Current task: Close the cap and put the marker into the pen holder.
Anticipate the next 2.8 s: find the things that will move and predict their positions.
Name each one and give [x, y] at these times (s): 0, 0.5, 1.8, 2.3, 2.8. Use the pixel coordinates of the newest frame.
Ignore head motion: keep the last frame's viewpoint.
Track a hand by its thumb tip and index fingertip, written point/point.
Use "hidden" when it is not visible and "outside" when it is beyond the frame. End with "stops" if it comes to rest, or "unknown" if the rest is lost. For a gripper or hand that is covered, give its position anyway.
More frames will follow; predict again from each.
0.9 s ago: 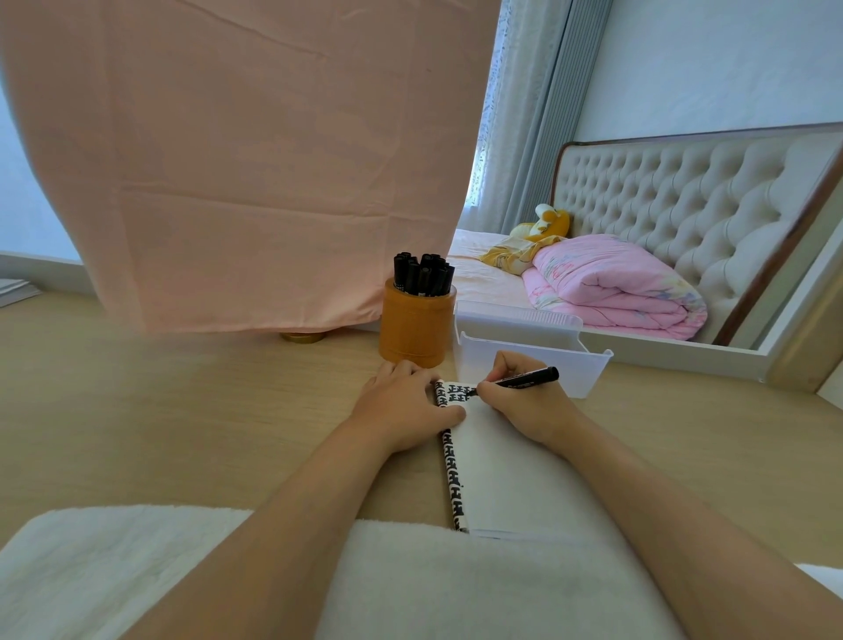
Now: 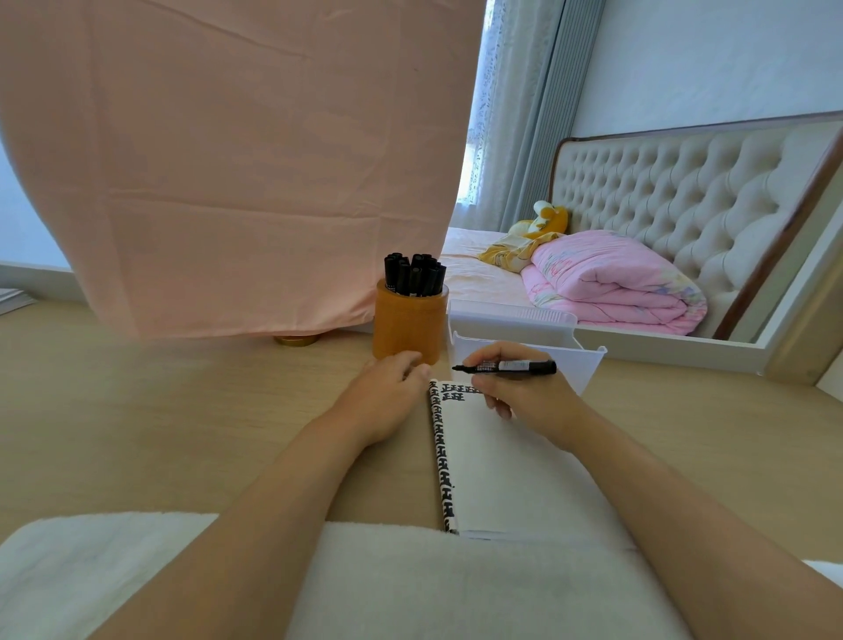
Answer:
black marker: [507, 368] [505, 382] [471, 366] [468, 363] [481, 263]
black marker cap: hidden [403, 376] [434, 361] [438, 351] [499, 232]
left hand: [427, 362]/[424, 349] [402, 378]/[408, 368] [450, 358]/[460, 372] [452, 355]/[463, 347] [417, 275]/[390, 235]
right hand: [475, 377]/[466, 367] [497, 365]/[464, 369] [461, 363]/[453, 367] [469, 358]/[453, 368] [482, 255]/[485, 245]

